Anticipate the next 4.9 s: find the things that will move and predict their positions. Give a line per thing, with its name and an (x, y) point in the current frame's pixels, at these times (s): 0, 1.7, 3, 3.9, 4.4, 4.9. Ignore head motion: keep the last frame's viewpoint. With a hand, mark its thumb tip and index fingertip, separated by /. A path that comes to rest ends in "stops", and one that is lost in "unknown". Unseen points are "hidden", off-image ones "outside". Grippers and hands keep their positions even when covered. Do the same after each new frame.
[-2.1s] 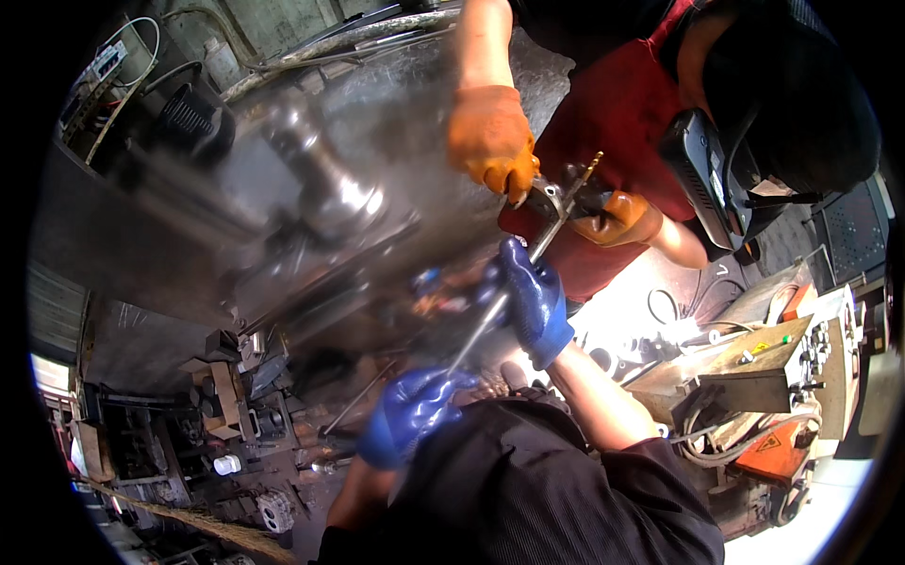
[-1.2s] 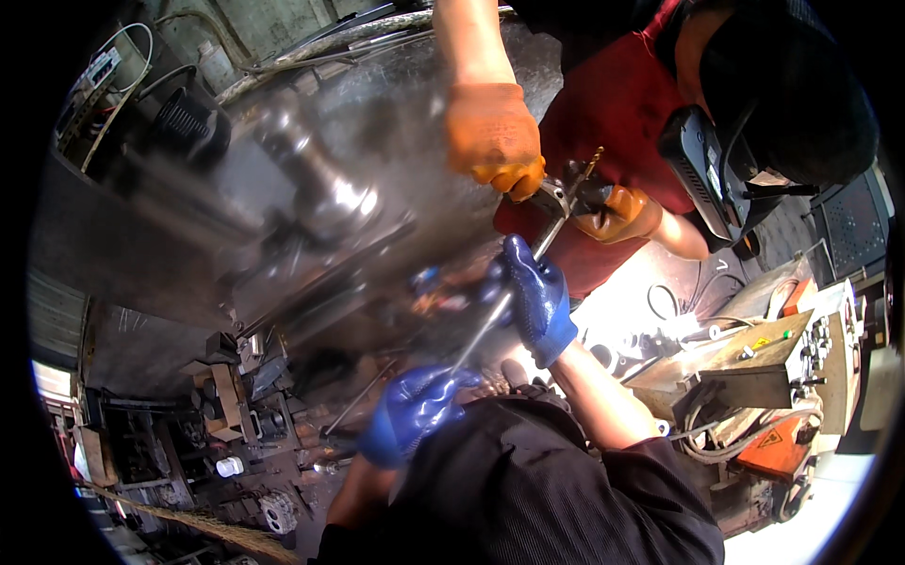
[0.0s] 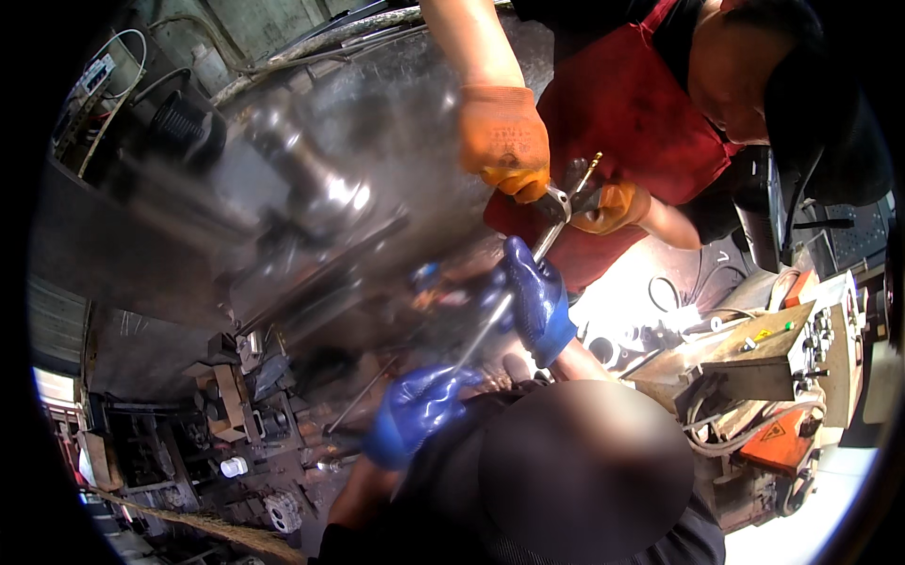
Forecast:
steel tool holder shaft with gold drill bit: (549, 239) (543, 264) (564, 288) (554, 286) (555, 296) (562, 297)
L-shaped hex key: (482, 333) (472, 344) (529, 374) (499, 359) (533, 380) (526, 381)
left hand: (454, 401)/(465, 371) (448, 379)/(455, 374) (526, 299)/(553, 325) (525, 329)/(556, 327) (534, 317)/(561, 295) (542, 330)/(567, 324)
right hand: (513, 237)/(494, 270) (530, 238)/(505, 274) (594, 381)/(578, 375) (529, 372)/(526, 355) (572, 415)/(571, 389) (570, 421)/(565, 398)

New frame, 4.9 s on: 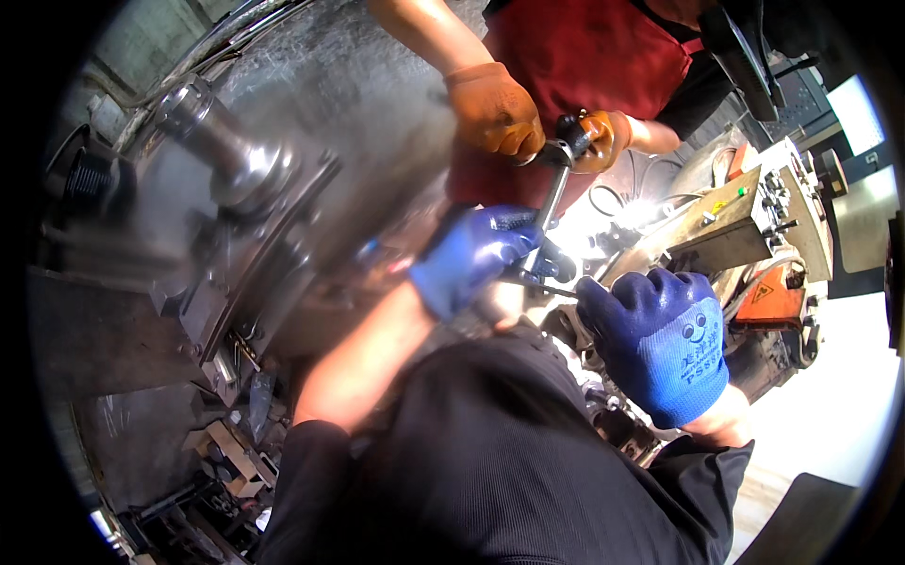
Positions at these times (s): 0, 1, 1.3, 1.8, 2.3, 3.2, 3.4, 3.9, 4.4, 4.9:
steel tool holder shaft with gold drill bit: (552, 202) (582, 202) (599, 203) (605, 209) (605, 213) (589, 212) (580, 212) (572, 211) stops
L-shaped hex key: (554, 291) (576, 290) (567, 285) (572, 284) (560, 285) (538, 287) (542, 281) hidden hidden hidden
left hand: (546, 238)/(561, 229) (583, 233)/(591, 231) (585, 244)/(592, 239) (602, 250)/(605, 240) (470, 224)/(489, 225) (459, 200)/(461, 256) (485, 208)/(486, 260) (581, 254)/(568, 275) (623, 288)/(605, 291) (631, 323)/(610, 317)
right hand: (612, 315)/(601, 292) (598, 310)/(598, 295) (537, 298)/(531, 285) (549, 287)/(541, 276) (567, 280)/(536, 271) (576, 200)/(549, 205) (566, 201)/(542, 207) (554, 202)/(536, 209) (544, 199)/(531, 203) (545, 199)/(532, 204)

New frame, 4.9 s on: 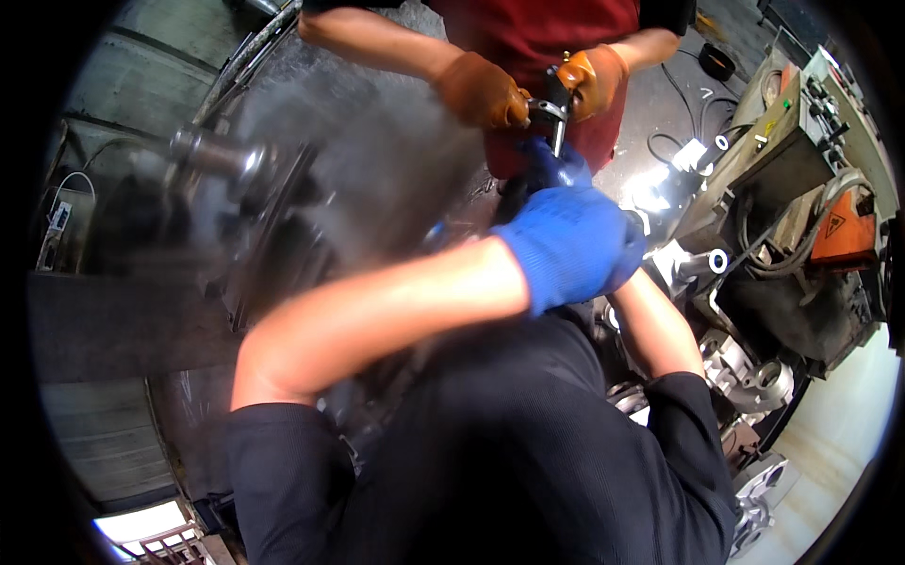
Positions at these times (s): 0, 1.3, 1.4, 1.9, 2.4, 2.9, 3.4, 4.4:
steel tool holder shaft with gold drill bit: (559, 144) (571, 131) (570, 131) (565, 133) (563, 135) (552, 134) (556, 128) hidden
L-shaped hex key: hidden (580, 250) (579, 250) (590, 261) (584, 263) (592, 270) (597, 263) (598, 261)
left hand: (631, 254)/(608, 251) (584, 136)/(596, 168) (582, 134)/(589, 170) (572, 137)/(579, 173) (564, 138)/(569, 171) (574, 148)/(567, 182) (572, 136)/(589, 171) (572, 130)/(589, 162)
right hand: (524, 140)/(520, 149) (601, 272)/(616, 266) (601, 273)/(619, 267) (622, 281)/(638, 276) (598, 273)/(623, 272) (605, 275)/(628, 276) (607, 269)/(621, 278) (606, 267)/(613, 275)

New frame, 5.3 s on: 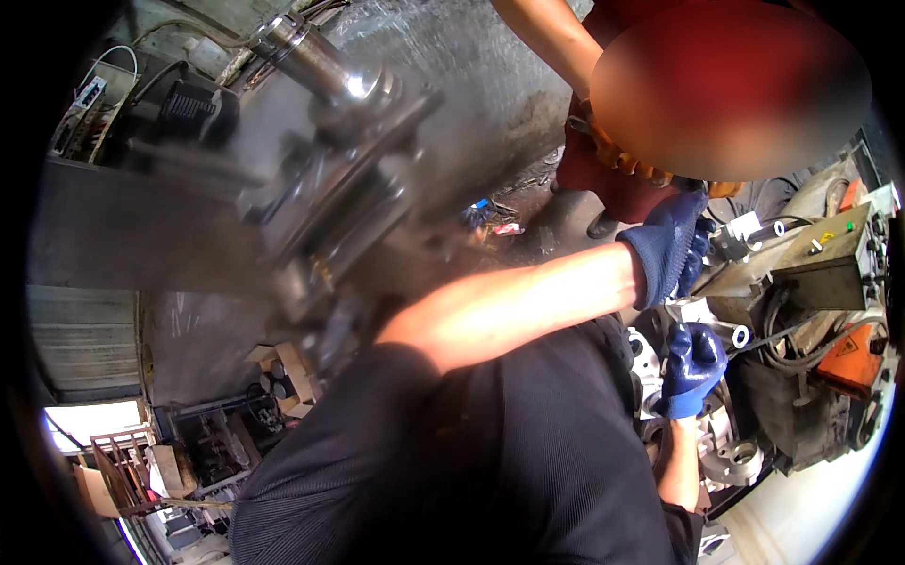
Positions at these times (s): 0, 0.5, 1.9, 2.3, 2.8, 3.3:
steel tool holder shaft with gold drill bit: hidden (698, 180) (688, 207) (661, 195) (622, 108) (622, 108)
L-shaped hex key: (673, 316) (670, 306) (636, 320) (680, 271) (543, 266) (481, 342)
left hand: (706, 193)/(703, 226) (707, 184)/(705, 215) (672, 225)/(684, 242) (637, 234)/(638, 232) (551, 279)/(552, 250) (462, 351)/(478, 334)
right hand: (680, 325)/(679, 336) (667, 313)/(658, 327) (648, 336)/(650, 329) (684, 303)/(674, 298) (580, 276)/(563, 279) (526, 331)/(509, 326)

